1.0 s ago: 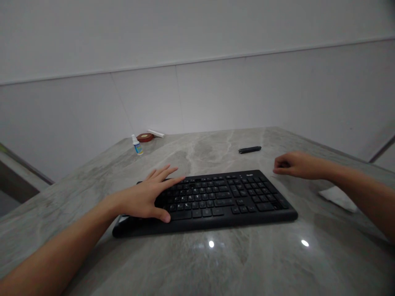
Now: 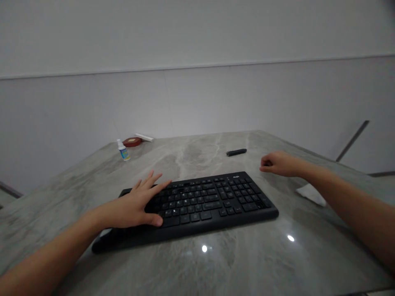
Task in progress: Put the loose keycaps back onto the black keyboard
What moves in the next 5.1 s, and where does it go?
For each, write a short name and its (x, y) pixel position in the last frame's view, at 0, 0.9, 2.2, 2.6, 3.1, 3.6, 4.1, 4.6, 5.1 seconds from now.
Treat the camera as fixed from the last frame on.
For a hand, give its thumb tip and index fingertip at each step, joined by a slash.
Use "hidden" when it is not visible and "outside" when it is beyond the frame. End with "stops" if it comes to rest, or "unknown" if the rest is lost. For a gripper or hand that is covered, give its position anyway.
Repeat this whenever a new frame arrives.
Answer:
black keycap puller with wire loop: (236, 152) (236, 152) (226, 150) (165, 163) (175, 189) (160, 264) (154, 270) (155, 262) (158, 266)
left hand: (163, 222)/(169, 181) (167, 231)/(175, 184) (166, 222)/(176, 187) (165, 195)/(166, 196) (153, 212)/(150, 219) (133, 234)/(136, 235) (131, 232)/(132, 237) (132, 234)/(131, 236) (133, 235)/(132, 236)
right hand: (261, 168)/(264, 171) (259, 168)/(261, 172) (225, 152)/(226, 148) (164, 169)/(164, 173) (152, 202)/(156, 197) (155, 229)/(153, 237) (153, 232)/(151, 238) (153, 235)/(148, 239) (154, 238)/(150, 240)

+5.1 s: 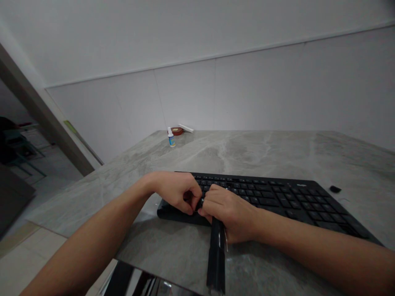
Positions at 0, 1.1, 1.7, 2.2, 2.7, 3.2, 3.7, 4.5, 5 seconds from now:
black keycap puller with wire loop: (217, 250) (199, 252) (197, 225) (204, 197) (206, 205) (228, 191) (243, 161) (245, 240) (234, 257)
left hand: (189, 213)/(189, 214) (185, 209)/(188, 211) (194, 213)/(196, 208) (200, 209)/(202, 205) (200, 210)/(198, 204) (201, 207)/(204, 206) (201, 208)/(201, 206) (210, 216)/(217, 220) (212, 208)/(218, 208)
right hand: (209, 222)/(207, 223) (203, 220)/(201, 221) (210, 217)/(199, 214) (210, 206)/(207, 207) (211, 202)/(207, 204) (211, 192)/(206, 193) (224, 173)/(222, 171) (255, 230)/(233, 210) (234, 238)/(222, 204)

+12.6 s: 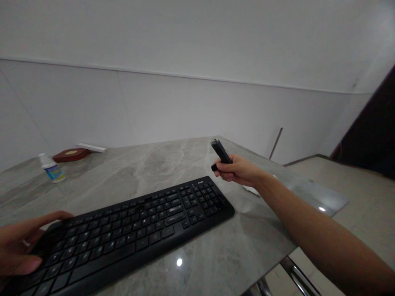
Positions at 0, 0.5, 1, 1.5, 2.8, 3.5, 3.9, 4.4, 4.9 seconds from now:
black keycap puller with wire loop: (223, 154) (221, 165) (208, 178) (203, 184) (209, 165) (213, 158) stops
black keycap: (214, 168) (216, 178) (203, 188) hidden hidden hidden hidden hidden hidden
right hand: (215, 167)/(216, 172) (221, 182)/(215, 177) (206, 193)/(207, 187) (201, 199)/(206, 191) (205, 180)/(209, 177) (208, 171)/(213, 169) (209, 169)/(214, 168) stops

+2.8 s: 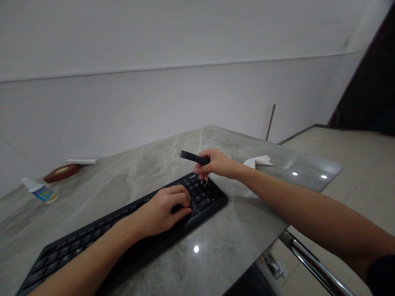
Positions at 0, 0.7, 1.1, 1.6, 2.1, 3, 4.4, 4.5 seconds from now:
black keycap puller with wire loop: (196, 159) (199, 150) (201, 148) (202, 148) (201, 148) (202, 147) (206, 165) (206, 163)
left hand: (189, 209)/(188, 214) (215, 199)/(216, 207) (212, 199)/(219, 198) (211, 199)/(219, 197) (216, 198)/(213, 198) (212, 200)/(217, 199) (214, 197)/(218, 206) (214, 197)/(217, 205)
right hand: (194, 174)/(198, 170) (196, 165)/(201, 162) (197, 162)/(202, 160) (197, 161)/(202, 159) (198, 161)/(203, 159) (200, 159)/(204, 158) (210, 180)/(222, 174) (210, 179)/(221, 173)

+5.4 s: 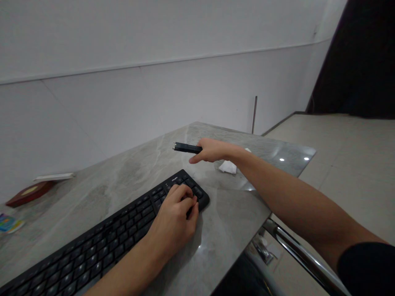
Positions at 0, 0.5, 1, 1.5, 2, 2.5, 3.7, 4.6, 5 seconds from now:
black keycap puller with wire loop: (189, 149) (184, 162) (183, 167) (183, 171) (182, 176) (167, 245) (169, 257) (161, 253) (166, 247)
black keyboard: (125, 234) (125, 234) (125, 234) (125, 234) (125, 234) (121, 257) (112, 264) (112, 272) (102, 282)
left hand: (196, 201)/(200, 210) (190, 194)/(194, 204) (190, 197)/(190, 209) (169, 185)/(158, 180) (140, 219)/(139, 200) outside unknown
right hand: (190, 163)/(202, 159) (184, 173)/(198, 172) (182, 179)/(196, 176) (183, 181)/(196, 180) (181, 186)/(196, 186) (173, 223)/(149, 235) (163, 243)/(151, 253) (155, 236)/(138, 240) (165, 225)/(135, 242)

